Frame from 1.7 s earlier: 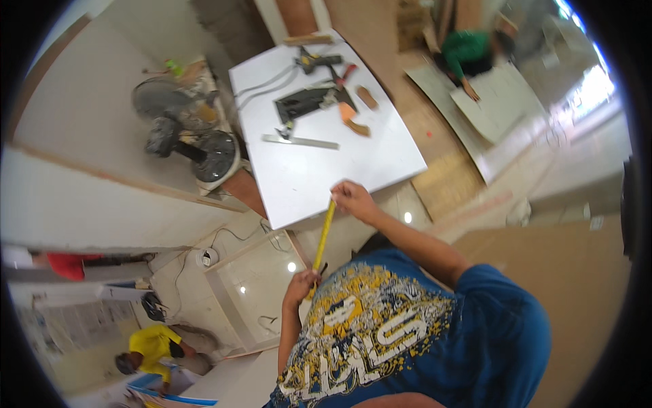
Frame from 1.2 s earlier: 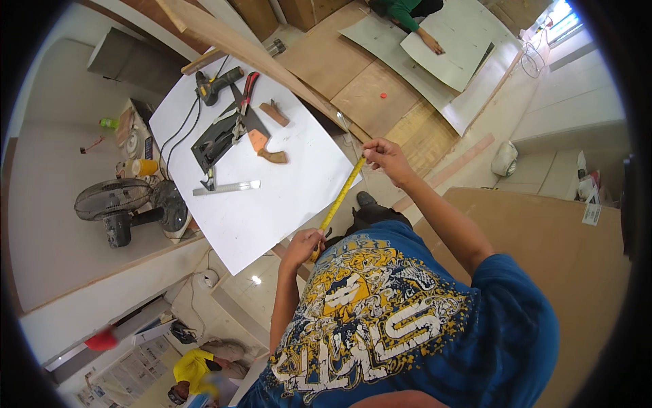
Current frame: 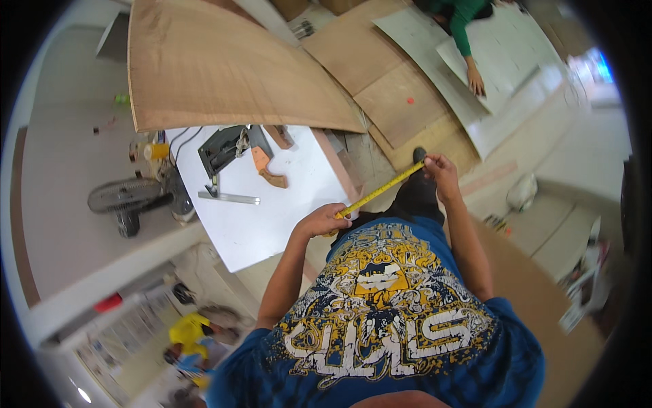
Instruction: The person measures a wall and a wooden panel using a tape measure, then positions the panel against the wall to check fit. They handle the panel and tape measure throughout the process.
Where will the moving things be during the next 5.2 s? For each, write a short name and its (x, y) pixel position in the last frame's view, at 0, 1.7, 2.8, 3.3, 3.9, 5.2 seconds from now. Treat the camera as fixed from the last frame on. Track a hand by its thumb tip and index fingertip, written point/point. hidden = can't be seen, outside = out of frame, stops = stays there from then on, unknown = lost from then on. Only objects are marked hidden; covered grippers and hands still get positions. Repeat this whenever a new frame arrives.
yellow tape measure: (332, 226) (376, 183) (410, 154) (420, 162) (406, 170) (392, 116)
left hand: (350, 225)/(347, 222) (370, 169)/(370, 175) (393, 131)/(399, 139) (403, 165)/(411, 168) (392, 147)/(397, 158) (374, 109)/(383, 119)
right hand: (428, 159)/(426, 157) (355, 90)/(354, 89) (313, 26)/(310, 28) (304, 9)/(303, 11) (343, 30)/(344, 34) (297, 21)/(301, 25)

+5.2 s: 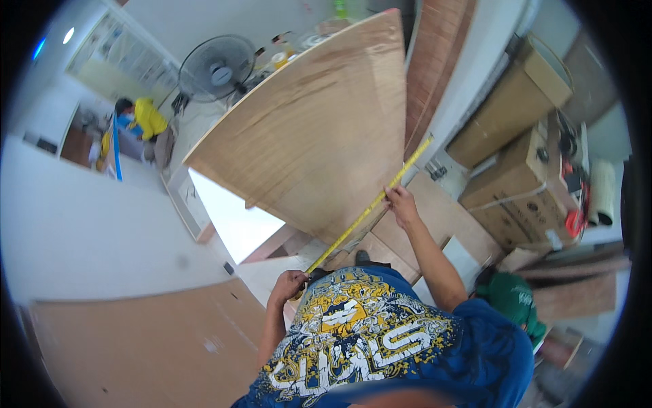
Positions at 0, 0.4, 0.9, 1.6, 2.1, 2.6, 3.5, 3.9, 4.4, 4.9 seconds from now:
yellow tape measure: (297, 292) (264, 247) (253, 231) (212, 221) (206, 215) (185, 232) (168, 261) (176, 252) (183, 243) (185, 241)
left hand: (307, 275)/(304, 281) (268, 223)/(265, 231) (255, 205)/(252, 213) (228, 195)/(228, 202) (221, 197)/(225, 200) (203, 216)/(204, 218) (183, 243)/(184, 247) (191, 232)/(193, 235) (198, 224)/(198, 229) (196, 226)/(200, 229)
right hand: (387, 188)/(385, 192) (369, 122)/(363, 128) (354, 94)/(348, 99) (365, 180)/(360, 182) (408, 261)/(406, 260) (408, 250)/(406, 249) (395, 258)/(394, 258) (394, 263)/(393, 264) stops

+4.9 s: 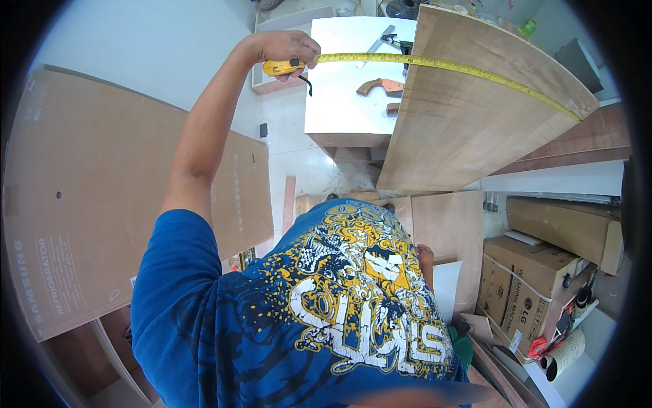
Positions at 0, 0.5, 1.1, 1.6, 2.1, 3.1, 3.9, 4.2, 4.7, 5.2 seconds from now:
yellow tape measure: (282, 66) (286, 66) (290, 64) (284, 71) (291, 75) (327, 192) (282, 200) (291, 191) (301, 175) (347, 95)
left hand: (312, 61)/(308, 67) (314, 60)/(312, 65) (318, 59)/(312, 64) (314, 57)/(306, 60) (310, 61)/(301, 69) (347, 190)/(345, 195) (298, 190)/(311, 171) (299, 173)/(287, 156) (314, 160)/(302, 148) (352, 100)/(344, 77)
right hand: (420, 244)/(418, 244) (419, 245)/(416, 245) (419, 245)/(417, 244) (414, 245)/(413, 244) (413, 240)/(412, 239) (426, 207)/(427, 200) (308, 136)/(306, 138) (295, 156)/(295, 158) (359, 179)/(359, 178) (422, 251)/(421, 250)

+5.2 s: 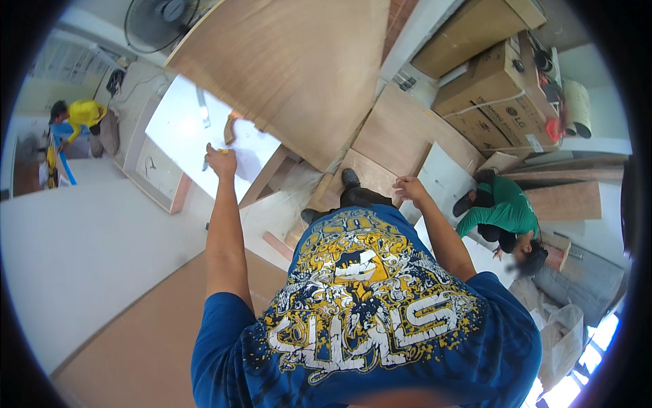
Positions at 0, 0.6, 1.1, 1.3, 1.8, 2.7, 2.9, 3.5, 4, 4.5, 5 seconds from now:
large plywood panel: (295, 66) (295, 66) (322, 40) (323, 38) (347, 52) (312, 134) (308, 145) (295, 176) (270, 188) (179, 186) (204, 243)
left hand: (230, 151)/(207, 144) (187, 135)/(191, 129) (188, 99)/(194, 78) (206, 103)/(211, 86) (270, 128)/(285, 133) (199, 306)/(186, 280) (199, 326)/(187, 301) (204, 332)/(195, 306) (216, 284)/(221, 263) (167, 293)/(172, 276) (115, 351)/(107, 330)
right hand: (397, 181)/(395, 181) (415, 63)/(410, 64) outside outside outside (408, 66)/(397, 56) (389, 93)/(381, 82) (381, 103)/(378, 98) (373, 128)/(373, 116) (358, 128)/(360, 119) (338, 115)/(340, 114)

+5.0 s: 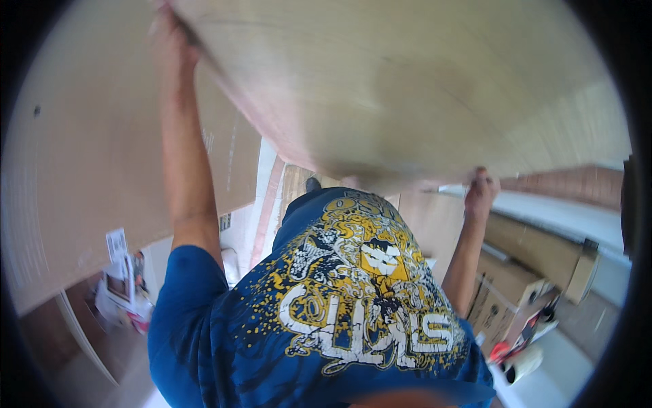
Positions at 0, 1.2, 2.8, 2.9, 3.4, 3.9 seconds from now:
large plywood panel: (387, 87) (471, 64) (161, 83) (161, 79) (190, 38) outside
left hand: (162, 3)/outside (181, 24)/(185, 4) (80, 218)/(96, 214) (88, 203)/(103, 208) (117, 66)/(122, 97) unknown
right hand: (480, 170)/(478, 170) (496, 184)/(496, 172) (284, 88)/(284, 83) (280, 87)/(281, 84) (299, 70)/(293, 82) (289, 99)/(287, 114)

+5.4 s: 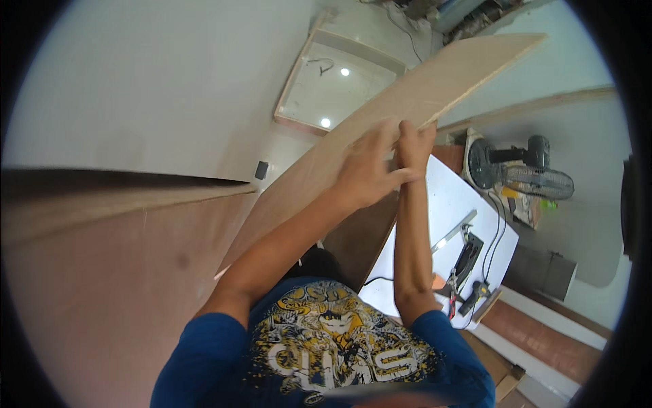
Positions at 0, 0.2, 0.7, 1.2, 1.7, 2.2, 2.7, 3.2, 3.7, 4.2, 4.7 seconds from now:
large plywood panel: (351, 143) (343, 134) (354, 78) (337, 40) (333, 23) (339, 23) (345, 31) (342, 47) (333, 85) (334, 91) (336, 95)
left hand: (408, 172)/(388, 120) (333, 193)/(327, 159) (319, 142)/(320, 116) (314, 85)/(314, 65) (323, 57)/(323, 41) (356, 39)/(351, 26) (373, 50)/(365, 39) (377, 67)/(369, 59) (379, 88)/(373, 81) (337, 162)/(335, 172) (315, 187)/(320, 193)
right hand: (398, 118)/(415, 105) (388, 109)/(399, 96) (355, 63)/(369, 53) (340, 19)/(350, 14) (342, 6)/(343, 3) (361, 9)/(357, 6) (371, 23)/(367, 22) (376, 49)/(372, 49) (381, 69)/(381, 73) (379, 72)/(381, 78) (380, 76)/(381, 82)

